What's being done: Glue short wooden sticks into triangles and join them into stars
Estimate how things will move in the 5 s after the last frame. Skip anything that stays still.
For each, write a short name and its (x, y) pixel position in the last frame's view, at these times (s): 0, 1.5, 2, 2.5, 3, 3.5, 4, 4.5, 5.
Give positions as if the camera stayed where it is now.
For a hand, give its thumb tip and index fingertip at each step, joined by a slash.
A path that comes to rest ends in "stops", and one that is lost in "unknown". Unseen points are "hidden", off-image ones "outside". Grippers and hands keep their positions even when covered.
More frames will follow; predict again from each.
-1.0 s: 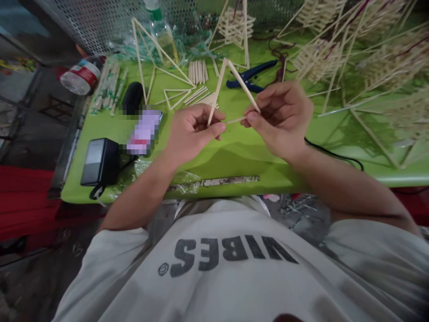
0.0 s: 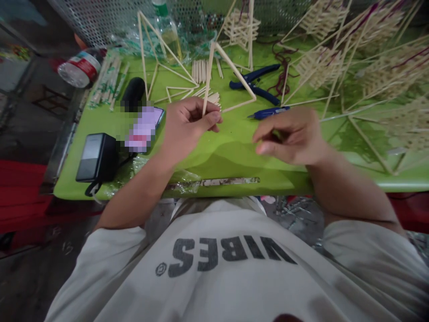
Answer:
wooden stick triangle: (224, 87) (239, 104) (249, 121) (248, 120) (244, 115) (243, 114) (239, 108) (236, 104) (236, 101)
left hand: (226, 112)/(218, 114) (234, 130)/(227, 125) (238, 144)/(237, 130) (239, 148)/(239, 129) (241, 146)/(236, 121) (240, 142)/(234, 120) (235, 136)/(231, 118) (233, 135)/(229, 118) (233, 130)/(226, 123)
right hand: (252, 158)/(255, 151) (276, 104)/(284, 101) (254, 142)/(244, 139) (265, 132)/(255, 137) (276, 101)/(275, 111) (299, 74)/(309, 80) (263, 81)/(259, 81) (269, 111)/(264, 117) (271, 109)/(269, 113)

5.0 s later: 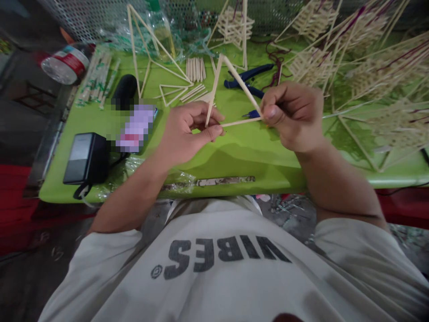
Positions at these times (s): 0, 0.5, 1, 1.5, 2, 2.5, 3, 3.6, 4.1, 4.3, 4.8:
wooden stick triangle: (230, 100) (226, 97) (230, 103) (244, 136) (242, 142) (237, 118) (224, 97) (201, 67) (200, 69) (197, 66) (185, 53)
blue hot glue gun: (255, 115) (255, 115) (255, 115) (255, 115) (255, 115) (255, 115) (255, 115) (255, 115) (270, 118) (272, 122) (309, 101)
left hand: (228, 130)/(220, 123) (226, 127)/(218, 121) (227, 133)/(221, 124) (235, 160)/(234, 148) (231, 165)/(232, 153) (229, 146)/(227, 133) (221, 125)/(215, 116) (208, 102)/(201, 99) (209, 99)/(200, 97) (207, 97)/(198, 95) (199, 88)/(189, 92)
right hand: (265, 109)/(263, 112) (261, 115)/(254, 126) (240, 118)/(233, 96) (244, 117)/(238, 106) (331, 36)/(330, 61) unknown

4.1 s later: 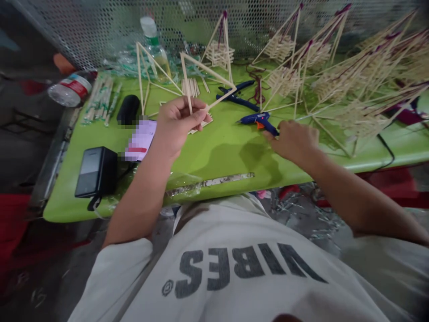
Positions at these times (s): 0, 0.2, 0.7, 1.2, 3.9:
wooden stick triangle: (203, 87) (200, 85) (193, 76) (191, 75) (123, 45)
blue hot glue gun: (260, 122) (262, 125) (288, 106) (241, 88) (241, 92)
left hand: (211, 109)/(203, 108) (209, 107)/(201, 106) (204, 101)/(195, 104) (201, 99)/(191, 101) (148, 79)/(144, 80)
right hand: (266, 134)/(279, 133) (269, 135)/(277, 136) (295, 120)/(295, 130) (243, 91)/(251, 95) unknown

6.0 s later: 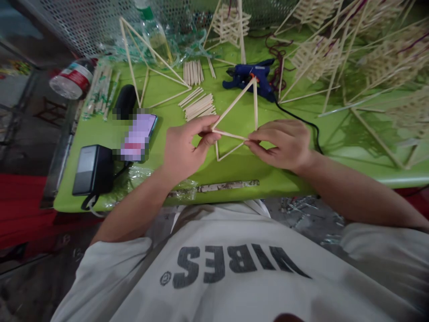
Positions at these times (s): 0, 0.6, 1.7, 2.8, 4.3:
wooden stick triangle: (241, 117) (229, 138) (229, 147) (227, 147) (222, 145)
left hand: (216, 134)/(221, 121) (210, 153)/(219, 121) (213, 153)/(216, 150) (204, 152)/(209, 156) (196, 136)/(209, 131)
right hand: (245, 144)/(246, 143) (236, 154)/(237, 156) (239, 111)/(253, 106) (246, 132)/(234, 139) (247, 121)/(242, 123)

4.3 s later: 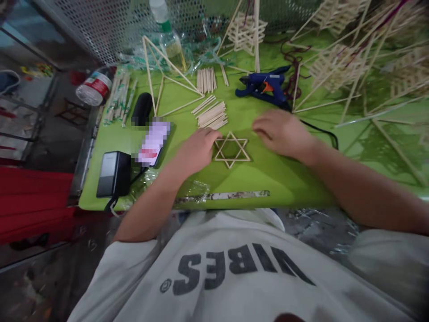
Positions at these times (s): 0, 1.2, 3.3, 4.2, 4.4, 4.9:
wooden stick triangle: (232, 150) (232, 150) (232, 150) (237, 158) stops
wooden stick triangle: (231, 148) (231, 148) (231, 148) (238, 157) stops
blue hot glue gun: (266, 85) (290, 45) (291, 111) (277, 123) (273, 122) (266, 123)
left hand: (208, 143)/(220, 138) (212, 148)/(221, 140) (207, 195)/(219, 205) (218, 152)/(217, 157) (219, 154)/(218, 155) (213, 152)/(219, 157)
right hand: (259, 129)/(254, 131) (299, 76)/(302, 89) (281, 135)/(267, 127) (263, 130)/(263, 139) (262, 132)/(260, 140) (253, 133)/(252, 140)

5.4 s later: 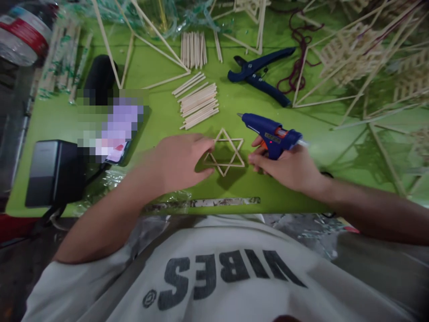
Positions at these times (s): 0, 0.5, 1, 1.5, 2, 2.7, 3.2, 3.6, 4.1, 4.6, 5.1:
blue hot glue gun: (273, 135) (265, 135) (272, 132) (270, 133) (271, 133) (266, 139) (263, 137) stops
left hand: (207, 165)/(206, 157) (206, 165)/(205, 164) (207, 169)/(206, 156) (206, 166)/(207, 154) (200, 147)/(202, 143) (203, 140)/(205, 140) (206, 138)/(206, 140) (204, 138)/(206, 140) (206, 137)/(206, 141) stops
right hand: (241, 154)/(253, 147) (236, 157)/(245, 147) (247, 144)/(252, 142) (246, 145)/(250, 141) (259, 140)/(252, 143) (253, 146)/(254, 151) (250, 147)/(252, 150) stops

